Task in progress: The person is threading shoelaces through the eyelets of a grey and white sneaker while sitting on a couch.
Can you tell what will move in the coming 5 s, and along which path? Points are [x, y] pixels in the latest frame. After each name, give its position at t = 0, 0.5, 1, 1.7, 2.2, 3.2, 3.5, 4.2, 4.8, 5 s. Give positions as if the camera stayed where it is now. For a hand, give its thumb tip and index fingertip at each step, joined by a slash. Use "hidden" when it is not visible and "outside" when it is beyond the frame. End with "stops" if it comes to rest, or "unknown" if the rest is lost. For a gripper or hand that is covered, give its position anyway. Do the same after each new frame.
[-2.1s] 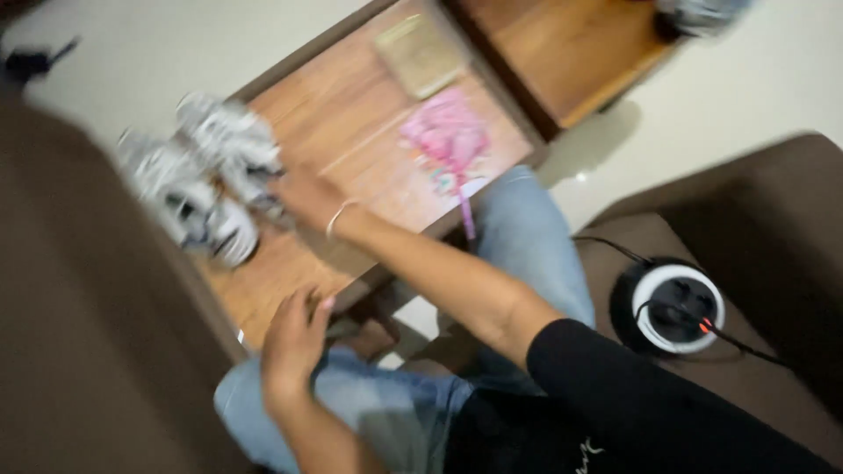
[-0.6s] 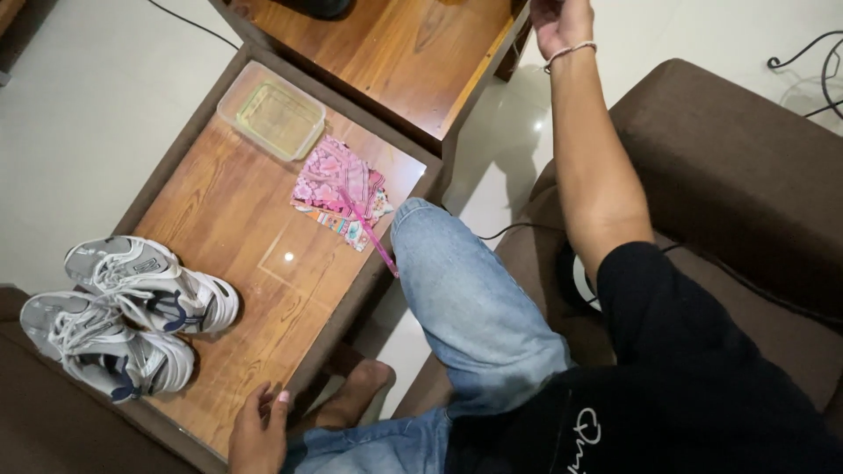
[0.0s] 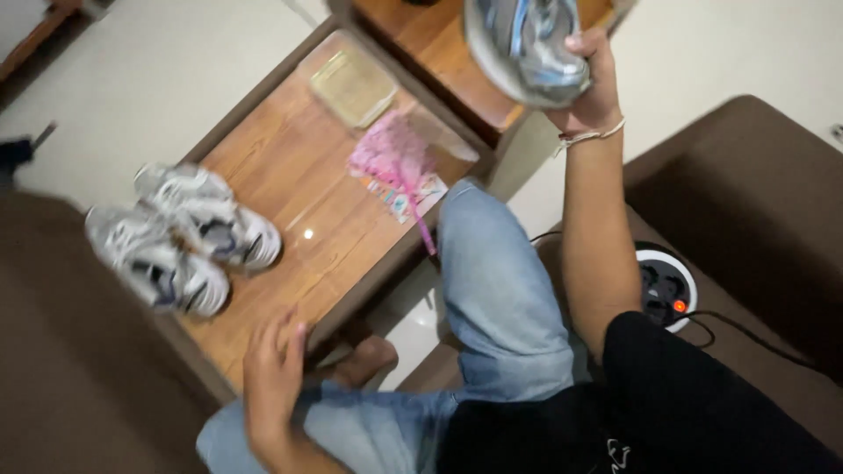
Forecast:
grey and blue sneaker: [529, 46] [348, 250] [307, 253] [293, 272] [299, 276] [307, 266] [304, 271] [308, 271] stops
white shoelace: hidden [351, 241] [351, 241] [285, 271] [292, 268] [269, 288] [284, 272] stops
left hand: [298, 329]/[290, 312] [333, 336]/[273, 292] [362, 304]/[306, 316] [363, 299]/[308, 303] [307, 275]/[300, 264] [187, 346]/[191, 343] [309, 279]/[285, 264] [310, 271]/[307, 271] [313, 272]/[305, 272] [306, 269]/[299, 266]
right hand: [567, 39]/[535, 16] [384, 151]/[361, 158] [311, 231]/[315, 180] [321, 270]/[319, 257] [330, 235]/[337, 243] [335, 265]/[317, 242] [324, 258]/[315, 254] [337, 258]/[325, 250] [324, 254]/[326, 253] [322, 253]/[321, 250]

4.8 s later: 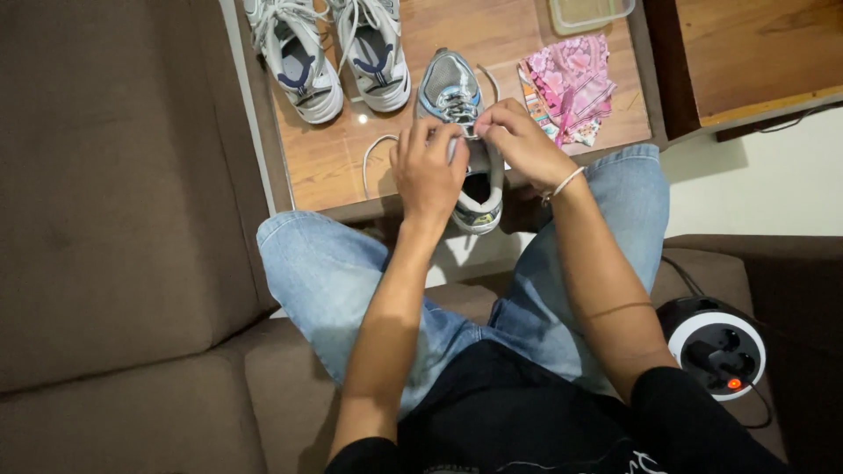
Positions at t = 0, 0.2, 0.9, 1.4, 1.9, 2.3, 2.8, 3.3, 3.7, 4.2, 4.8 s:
left hand: [461, 141]/[457, 136] [453, 135]/[450, 127] [432, 142]/[438, 139] [401, 139]/[396, 123] [360, 139]/[366, 139] [423, 176]/[446, 149] [457, 137]/[455, 132] [434, 125]/[435, 116] [408, 142]/[417, 119] [422, 134]/[420, 129] [438, 118]/[437, 115]
right hand: [481, 132]/[478, 132] [477, 129]/[474, 127] [483, 110]/[472, 110] [537, 93]/[525, 108] [633, 61]/[606, 88] [503, 111]/[495, 130] [474, 124]/[478, 125] [488, 107]/[481, 109] [493, 106]/[488, 84] [484, 111]/[484, 110] [482, 109]/[486, 120]

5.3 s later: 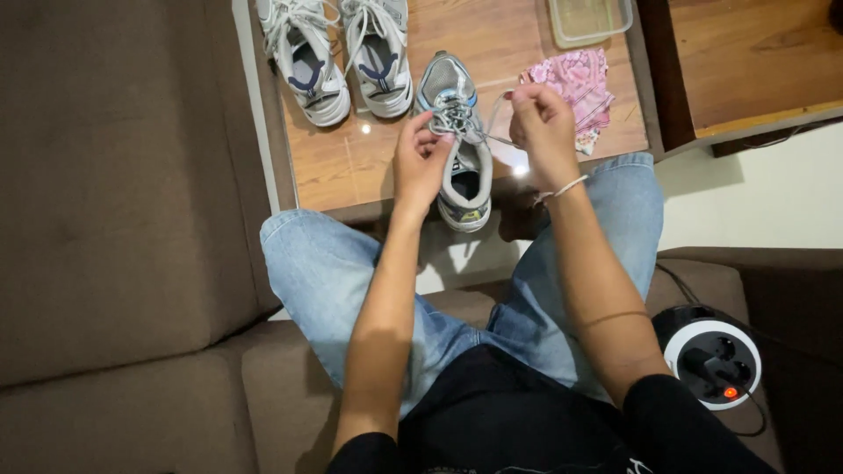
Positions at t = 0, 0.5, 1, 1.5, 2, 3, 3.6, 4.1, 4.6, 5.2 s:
left hand: [447, 136]/[435, 116] [471, 153]/[459, 136] [475, 154]/[459, 157] [474, 155]/[460, 156] [467, 152]/[456, 155] [466, 136]/[461, 136] [469, 126]/[463, 138] [462, 130]/[471, 137] [460, 133]/[468, 135] [459, 140]/[470, 130]
right hand: [519, 88]/[512, 98] [517, 107]/[517, 101] [545, 93]/[536, 93] [478, 130]/[474, 128] [485, 125]/[478, 122] [476, 124]/[476, 125] [478, 124]/[478, 128] [472, 127]/[472, 127] [472, 123]/[471, 129] [487, 126]/[478, 123]

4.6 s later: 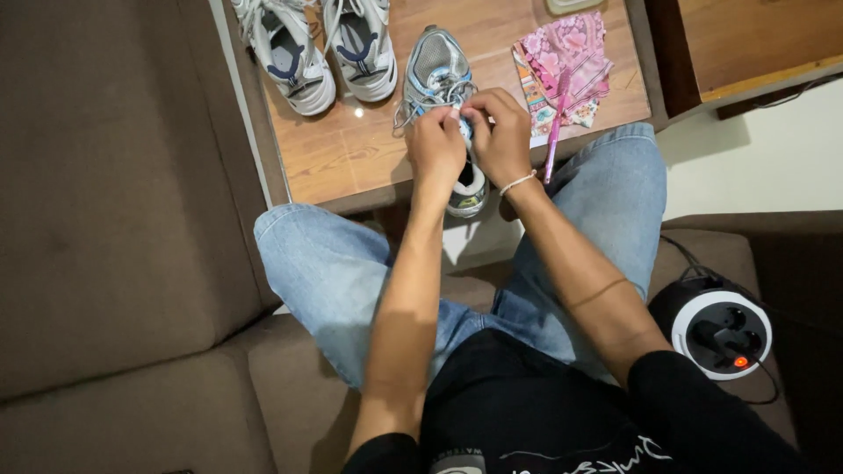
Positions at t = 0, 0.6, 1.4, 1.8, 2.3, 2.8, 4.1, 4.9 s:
white shoelace: [445, 99] [446, 96] [415, 138] [440, 111] [453, 96] [456, 107] [489, 124] [448, 111]
left hand: [452, 115]/[460, 117] [451, 124]/[462, 112] [239, 245]/[241, 236] [452, 160]/[459, 158] [449, 128]/[450, 111] [449, 136]/[454, 132] [439, 149]/[423, 147] [441, 149]/[440, 144]
right hand: [464, 105]/[463, 111] [479, 107]/[470, 104] [493, 117]/[494, 95] [478, 122]/[473, 105] [480, 120]/[480, 109] [486, 109]/[487, 109] [749, 129]/[755, 122] [488, 155]/[484, 151]

